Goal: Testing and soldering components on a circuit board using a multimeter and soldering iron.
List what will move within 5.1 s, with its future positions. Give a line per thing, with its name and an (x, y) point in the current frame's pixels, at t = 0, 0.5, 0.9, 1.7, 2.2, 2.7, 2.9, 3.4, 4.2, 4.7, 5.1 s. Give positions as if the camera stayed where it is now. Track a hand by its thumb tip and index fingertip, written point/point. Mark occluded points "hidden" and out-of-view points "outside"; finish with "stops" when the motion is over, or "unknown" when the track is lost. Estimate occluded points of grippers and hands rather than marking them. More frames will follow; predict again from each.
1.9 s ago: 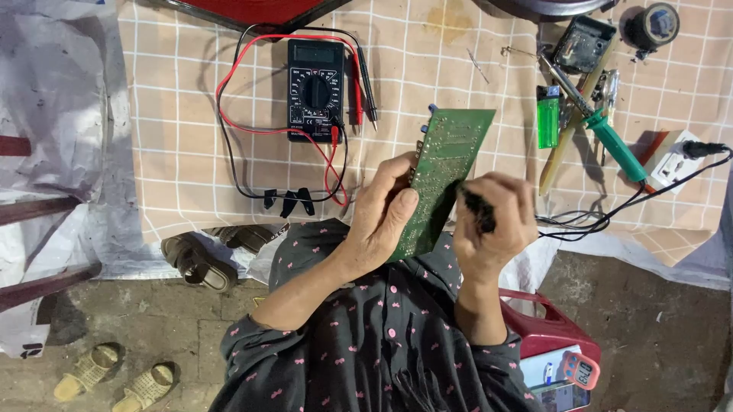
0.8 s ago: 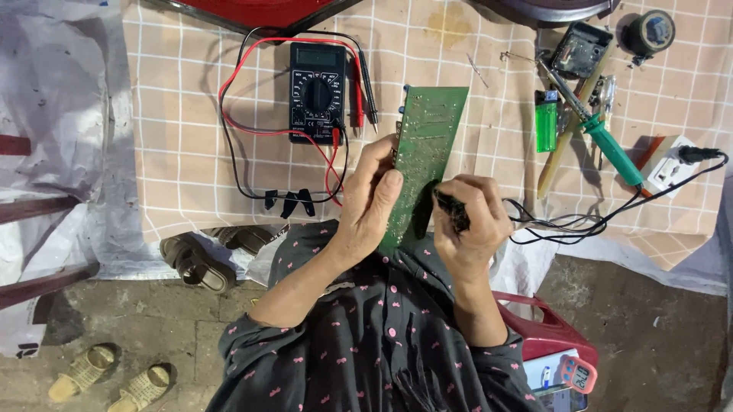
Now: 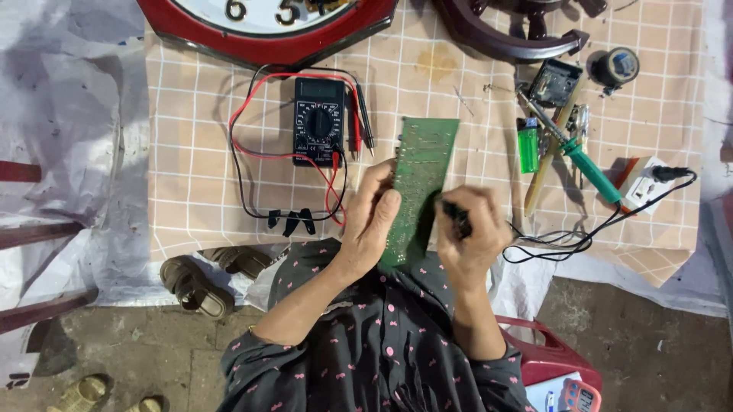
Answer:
green and brown circuit board: (417, 189) (425, 197) (413, 185) (436, 195) (439, 194) (438, 196) (437, 196) (426, 203) (430, 210) stops
dark wire scouring pad: (456, 217) (463, 211) (447, 222) (476, 204) (463, 206) (473, 204) (465, 207) (494, 207) (489, 194) (471, 198) (480, 190)
left hand: (393, 196)/(405, 173) (392, 192)/(394, 165) (393, 193)/(395, 164) (413, 217)/(418, 186) (421, 221)/(424, 191) (417, 222)/(419, 190) (419, 223)/(422, 193) (401, 226)/(404, 198) (406, 224)/(401, 192) (420, 228)/(424, 196) unknown
right hand: (440, 197)/(442, 195) (450, 192)/(453, 191) (432, 203)/(431, 200) (473, 173)/(468, 177) (452, 179)/(450, 181) (466, 178)/(463, 179) (458, 181)/(454, 181) (489, 181)/(484, 181) (482, 174)/(479, 172) (462, 169)/(457, 169) (472, 167)/(469, 166)

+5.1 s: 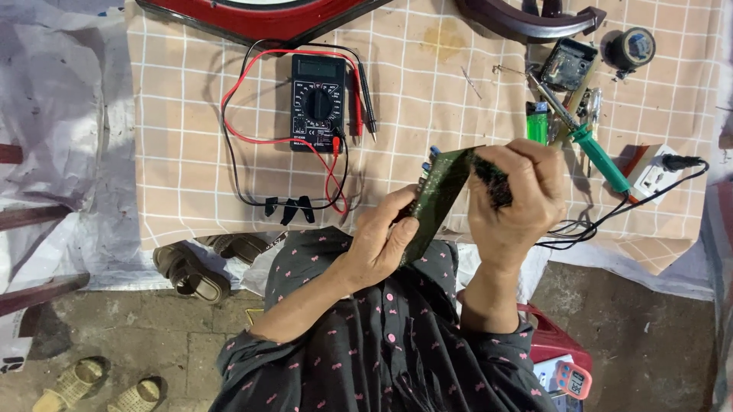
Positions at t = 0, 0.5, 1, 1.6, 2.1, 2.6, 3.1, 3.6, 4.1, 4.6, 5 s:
green and brown circuit board: (441, 202) (440, 203) (441, 203) (436, 202) (438, 201) (435, 201) (429, 192) (427, 188) (421, 185) (416, 175) (415, 172)
dark wire scouring pad: (493, 182) (503, 184) (495, 185) (491, 181) (492, 182) (480, 182) (484, 192) (487, 198) (467, 204) (469, 213) (455, 218)
right hand: (484, 157)/(482, 156) (501, 158)/(498, 155) (485, 159)/(482, 156) (481, 157)/(474, 154) (486, 161)/(479, 156) (474, 158)/(467, 152) (472, 169)/(470, 164) (479, 175)/(474, 171) (457, 181)/(455, 176) (460, 194)/(457, 188) (444, 200)/(442, 195)

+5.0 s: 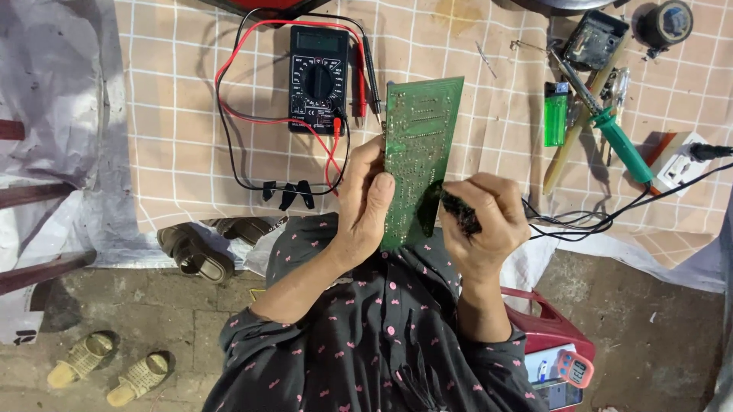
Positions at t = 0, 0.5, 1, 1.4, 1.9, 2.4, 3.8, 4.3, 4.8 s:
green and brown circuit board: (416, 161) (402, 139) (413, 130) (420, 133) (420, 134) (422, 135) (401, 120) (418, 109) (429, 109)
dark wire scouring pad: (459, 211) (462, 211) (444, 219) (438, 211) (432, 221) (422, 233) (487, 167) (496, 117) (496, 117)
green-handled soldering iron: (604, 119) (604, 119) (604, 119) (604, 119) (604, 119) (604, 119) (604, 119) (604, 119) (618, 116)
left hand: (374, 171)/(380, 134) (373, 159)/(377, 127) (387, 154)/(388, 115) (399, 162)/(395, 127) (401, 164)/(397, 128) (399, 161)/(398, 126) (373, 132)/(376, 100) (390, 104)/(396, 79) (405, 112)/(406, 83)
right hand: (448, 191)/(446, 186) (448, 192)/(447, 186) (436, 194)/(433, 189) (434, 190)/(427, 188) (426, 196)/(421, 196) (413, 205)/(407, 211) (470, 155)/(479, 147) (607, 157)/(609, 139) (661, 127)/(640, 111)

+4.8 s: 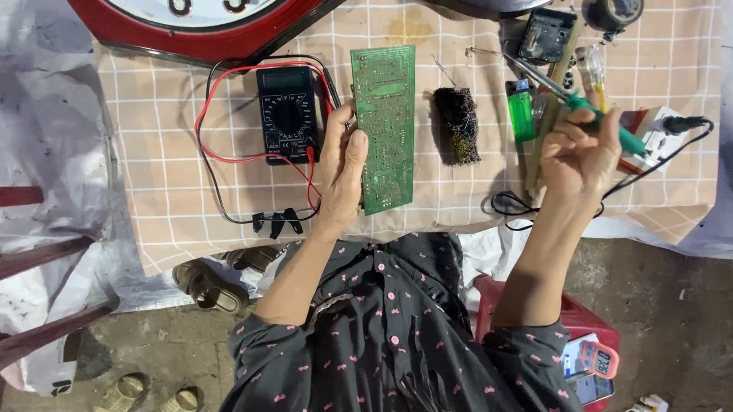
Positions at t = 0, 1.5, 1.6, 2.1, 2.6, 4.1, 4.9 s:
green and brown circuit board: (384, 128) (368, 138) (370, 138) (368, 139) (383, 139) (404, 152) (426, 125)
dark wire scouring pad: (457, 125) (457, 125) (457, 125) (512, 121) (571, 128) stops
green-handled soldering iron: (578, 105) (610, 95) stops
left hand: (359, 135)/(360, 107) (361, 138)/(344, 108) (364, 138)/(343, 107) (360, 139)/(336, 106) (377, 146)/(352, 114) (384, 142)/(383, 108) (369, 160)/(374, 140)
right hand: (620, 111)/(598, 97) (535, 130)/(557, 98) (453, 140)/(496, 92) (495, 132)/(526, 109) (418, 204)/(456, 140) (466, 184)/(406, 172) (480, 183)/(455, 174)

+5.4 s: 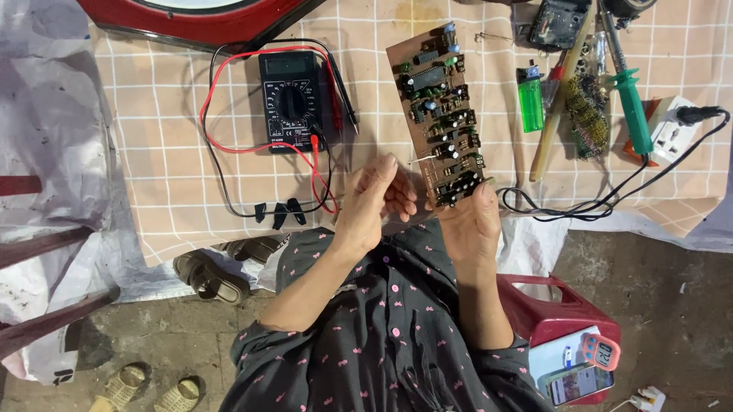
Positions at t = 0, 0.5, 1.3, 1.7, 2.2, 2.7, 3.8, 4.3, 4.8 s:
green and brown circuit board: (436, 117) (426, 124) (422, 127) (420, 129) (416, 131) (414, 132) (420, 119) (420, 105) (415, 104)
left hand: (394, 160)/(407, 177) (394, 156)/(395, 161) (398, 157)/(396, 148) (395, 157)/(404, 152) (394, 160)/(405, 158) (393, 154)/(403, 151) (400, 131)/(404, 130) (408, 106)/(412, 104) (402, 101)/(405, 93)
right hand: (491, 179)/(462, 180) (477, 184)/(453, 187) (471, 195)/(471, 213) (471, 203)/(469, 216) (466, 204)/(463, 206) (459, 208)/(455, 208) (461, 187)/(457, 191) (451, 153)/(457, 130) (630, 101)/(641, 75)

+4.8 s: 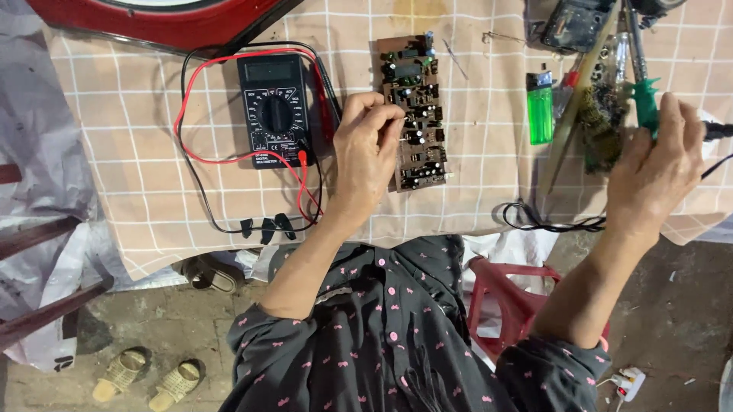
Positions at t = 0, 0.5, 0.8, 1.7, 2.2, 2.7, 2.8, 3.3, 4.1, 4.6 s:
green-handled soldering iron: (644, 93) (679, 112) (508, 188) (568, 149) (527, 145) (493, 147) (491, 146) (495, 132) (496, 137) (495, 131)
left hand: (398, 120)/(401, 113) (397, 129)/(397, 110) (439, 172)/(453, 154) (393, 130)/(384, 117) (387, 112)/(381, 113) (386, 107)/(380, 110) (384, 105)/(379, 110) stops
right hand: (649, 125)/(665, 97) (680, 150)/(691, 125) (544, 190)/(543, 182) (600, 156)/(571, 141) (546, 153)/(538, 143) (506, 162)/(501, 146) (504, 160)/(501, 143) (508, 139)/(502, 132) (508, 144)/(507, 134) (512, 133)/(507, 127)

